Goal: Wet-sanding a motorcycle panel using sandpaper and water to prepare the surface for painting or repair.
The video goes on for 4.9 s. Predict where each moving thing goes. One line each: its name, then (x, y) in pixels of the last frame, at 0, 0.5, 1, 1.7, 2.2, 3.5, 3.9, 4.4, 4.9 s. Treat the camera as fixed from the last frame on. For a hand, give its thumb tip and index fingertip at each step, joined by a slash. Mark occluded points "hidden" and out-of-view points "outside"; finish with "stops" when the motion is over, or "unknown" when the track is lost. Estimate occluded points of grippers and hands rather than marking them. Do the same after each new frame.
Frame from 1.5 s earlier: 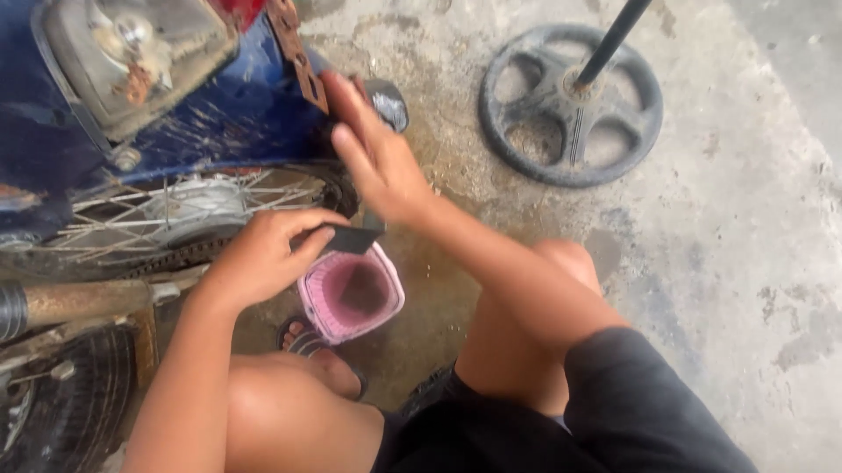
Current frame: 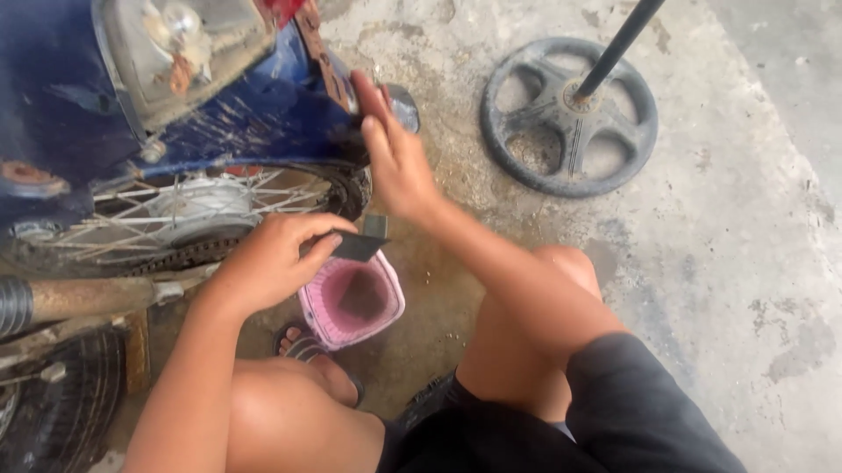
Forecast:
right hand: (368, 119)/(357, 72) (358, 128)/(348, 79) (356, 133)/(348, 80) (358, 128)/(346, 79) (361, 117)/(343, 72) (361, 125)/(343, 81) (365, 111)/(355, 69) (364, 128)/(362, 67) (358, 146)/(343, 83)

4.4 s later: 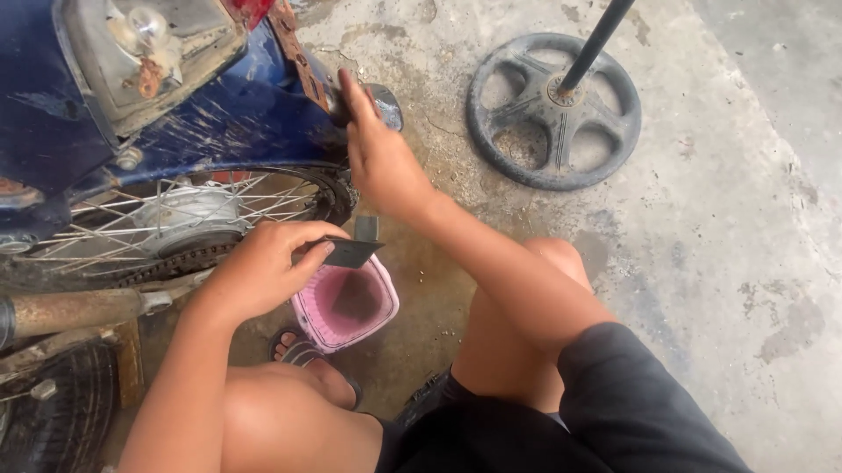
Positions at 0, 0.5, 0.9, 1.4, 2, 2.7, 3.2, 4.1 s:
right hand: (351, 129)/(347, 69) (346, 148)/(329, 85) (338, 125)/(344, 76) (343, 123)/(342, 80) (348, 121)/(339, 78) (341, 125)/(335, 81) (349, 122)/(344, 78) (344, 125)/(338, 82)

